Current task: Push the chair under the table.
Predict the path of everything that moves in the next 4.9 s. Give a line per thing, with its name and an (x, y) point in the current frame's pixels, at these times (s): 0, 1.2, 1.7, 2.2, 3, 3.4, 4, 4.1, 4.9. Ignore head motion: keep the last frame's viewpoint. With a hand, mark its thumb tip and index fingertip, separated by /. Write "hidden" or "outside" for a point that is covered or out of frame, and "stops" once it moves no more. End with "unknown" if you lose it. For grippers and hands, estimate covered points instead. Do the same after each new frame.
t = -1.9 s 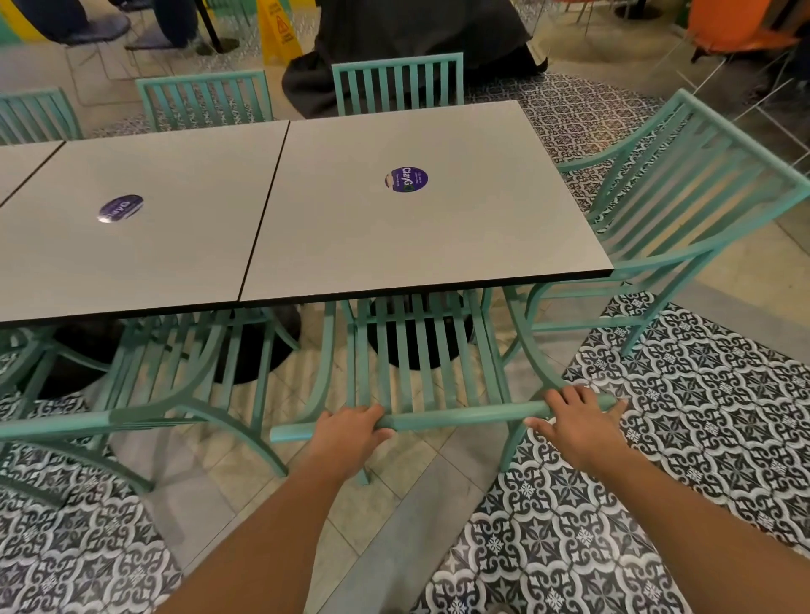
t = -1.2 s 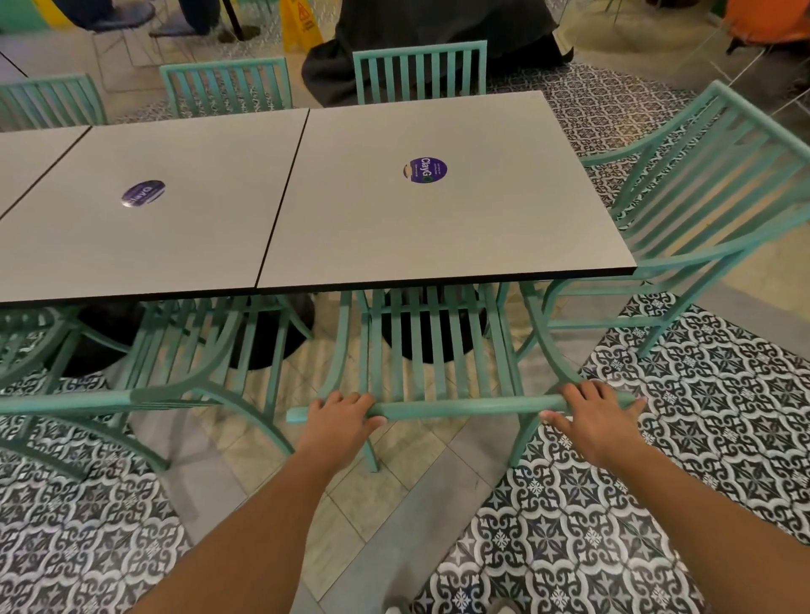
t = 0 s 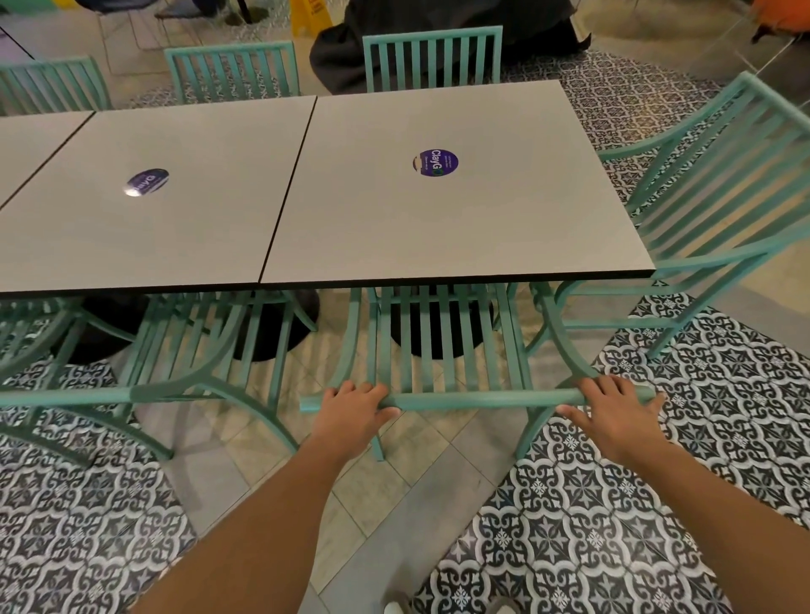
mint green slatted armchair: (449, 354) hidden (630, 275) stops
mint green slatted armchair: (700, 215) (700, 215) (700, 215) (700, 215) (700, 215) (700, 215) (700, 215) (700, 215) (640, 214)

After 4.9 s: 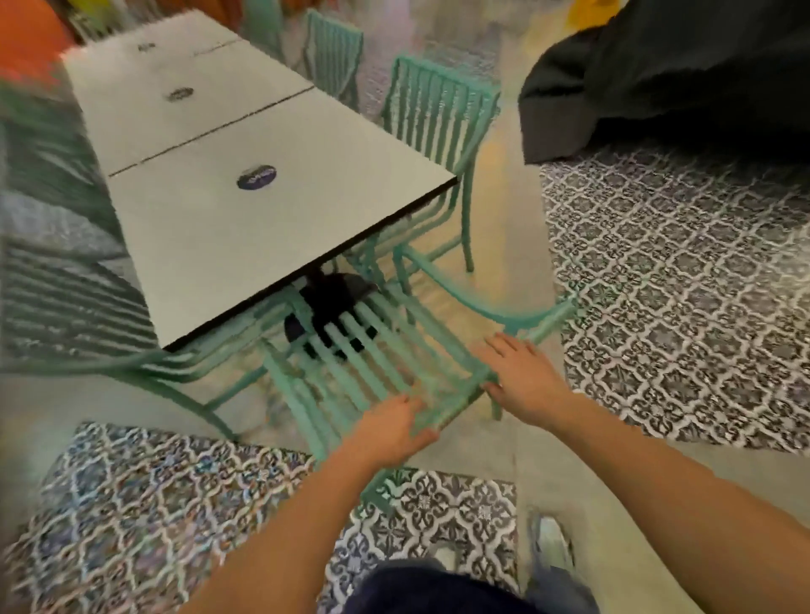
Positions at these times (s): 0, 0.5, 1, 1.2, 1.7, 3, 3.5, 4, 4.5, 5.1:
mint green slatted armchair: (399, 361) (398, 375) (394, 368) (393, 362) (393, 359) (390, 364) (391, 363) (386, 365) (370, 348) (370, 348)
left hand: (438, 428)/(424, 401) (439, 434)/(425, 437) (440, 421)/(428, 423) (430, 409)/(418, 412) (433, 403)/(419, 405) (328, 467)/(334, 482) (332, 468)/(341, 471) (330, 473)/(336, 478) (357, 403)/(339, 398) (529, 218)/(512, 210)
right hand: (483, 378)/(474, 336) (511, 357)/(502, 332) (511, 348)/(515, 336) (503, 339)/(508, 328) (505, 333)/(508, 322) (537, 303)/(555, 303) (539, 304)/(555, 298) (537, 308)/(552, 301) (539, 286)/(552, 270) (609, 188)/(607, 161)

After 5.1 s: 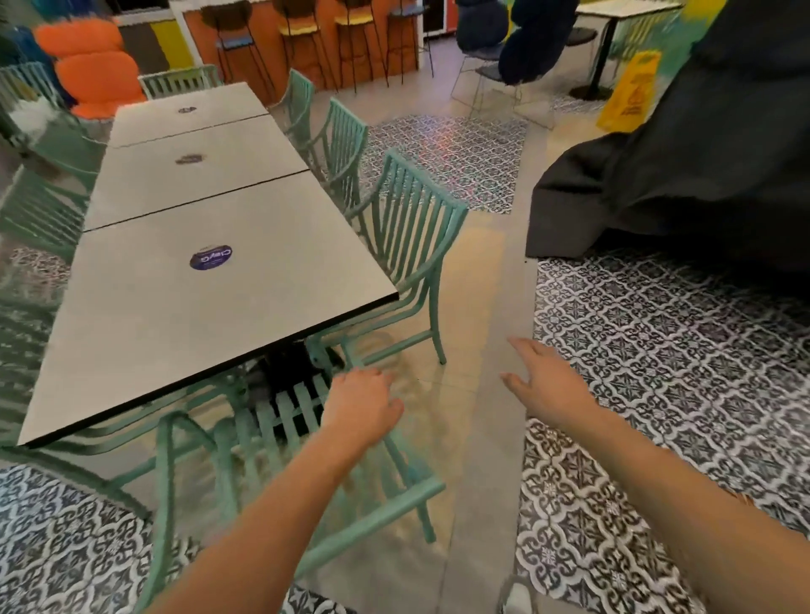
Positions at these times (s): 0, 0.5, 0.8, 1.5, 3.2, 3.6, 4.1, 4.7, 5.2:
mint green slatted armchair: (402, 253) (402, 253) (402, 253) (402, 253) (380, 252) (381, 244) (380, 246) (379, 251) (378, 255)
left hand: (399, 395)/(393, 374) (481, 257)/(464, 250) (476, 213)/(463, 213) (455, 176)/(441, 181) (443, 207)/(450, 219) (440, 203)/(446, 215) stops
right hand: (501, 371)/(510, 335) (534, 259)/(529, 232) (515, 207)/(505, 186) (472, 155)/(458, 146) (381, 182)/(380, 189) (385, 163)/(383, 169) stops

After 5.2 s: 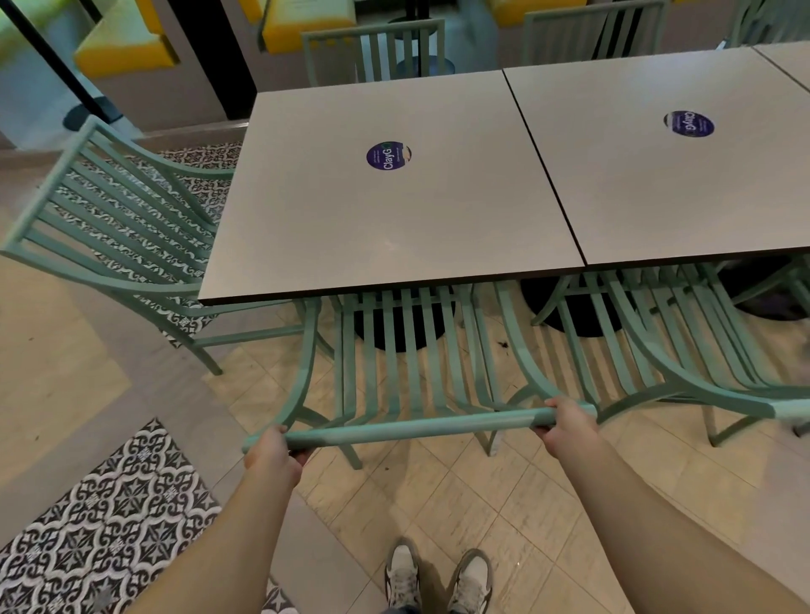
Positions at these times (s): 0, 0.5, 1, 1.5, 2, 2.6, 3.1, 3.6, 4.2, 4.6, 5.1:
mint green slatted armchair: (694, 339) (694, 339) (694, 339) (694, 339) (694, 339) (694, 339) (694, 339) (702, 332) (716, 336) (731, 334) (747, 333)
left hand: (293, 425)/(283, 435) (290, 425)/(284, 434) (294, 423)/(287, 433) (259, 408)/(233, 423) (430, 393)/(423, 372) outside/(799, 396) outside outside outside outside outside
right hand: (541, 403)/(557, 408) (541, 402)/(552, 411) (544, 398)/(557, 407) (570, 393)/(576, 404) (617, 436)/(636, 421) outside outside outside outside outside outside

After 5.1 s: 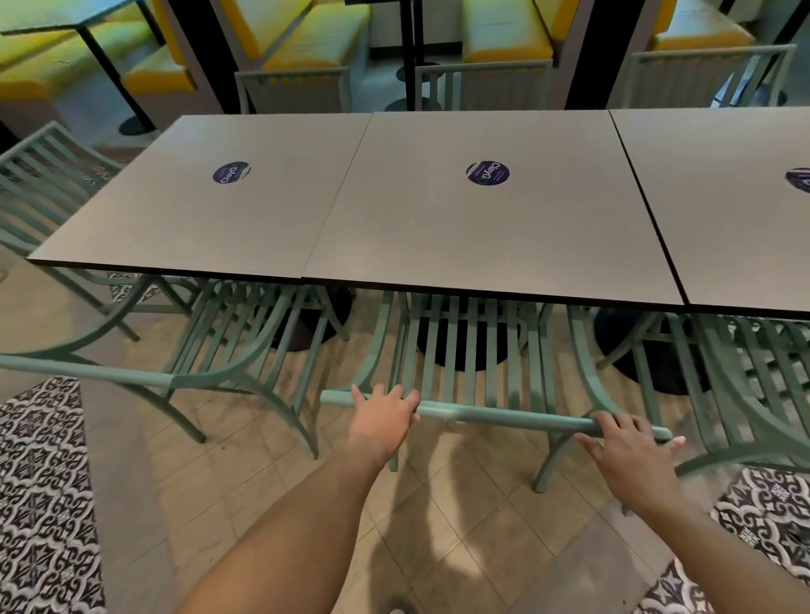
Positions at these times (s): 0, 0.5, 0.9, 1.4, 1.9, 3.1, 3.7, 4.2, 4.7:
left hand: (412, 411)/(410, 398) (415, 410)/(414, 399) (414, 408)/(413, 397) (407, 397)/(405, 388) (404, 395)/(401, 386) (406, 396)/(404, 386) (481, 380)/(473, 358) (781, 462)/(749, 449) outside
right hand: (579, 431)/(588, 427) (581, 429)/(592, 423) (580, 425)/(589, 420) (569, 415)/(577, 409) (562, 412)/(572, 407) (563, 411)/(574, 405) (588, 428)/(609, 406) outside outside

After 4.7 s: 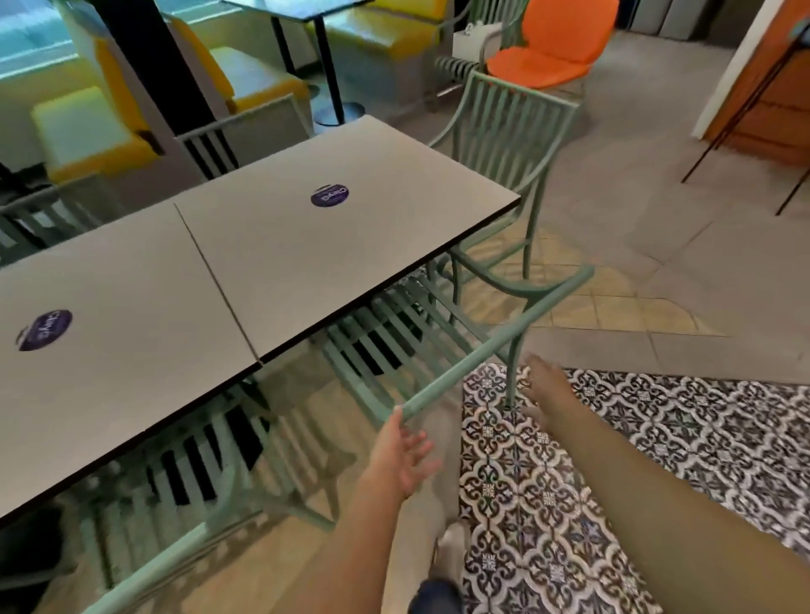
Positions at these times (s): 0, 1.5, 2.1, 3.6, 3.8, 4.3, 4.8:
mint green slatted armchair: (424, 342) (421, 358) (421, 366) (423, 353) stops
left hand: (407, 406)/(418, 427) (403, 401)/(399, 418) (406, 417)/(400, 437) (409, 375)/(400, 394) (408, 368)/(398, 387) (410, 367)/(402, 386) (413, 364)/(405, 382)
right hand: (523, 352)/(530, 360) (543, 297)/(556, 298) (548, 309)/(559, 308) (539, 281)/(548, 284) (537, 275)/(545, 279) stops

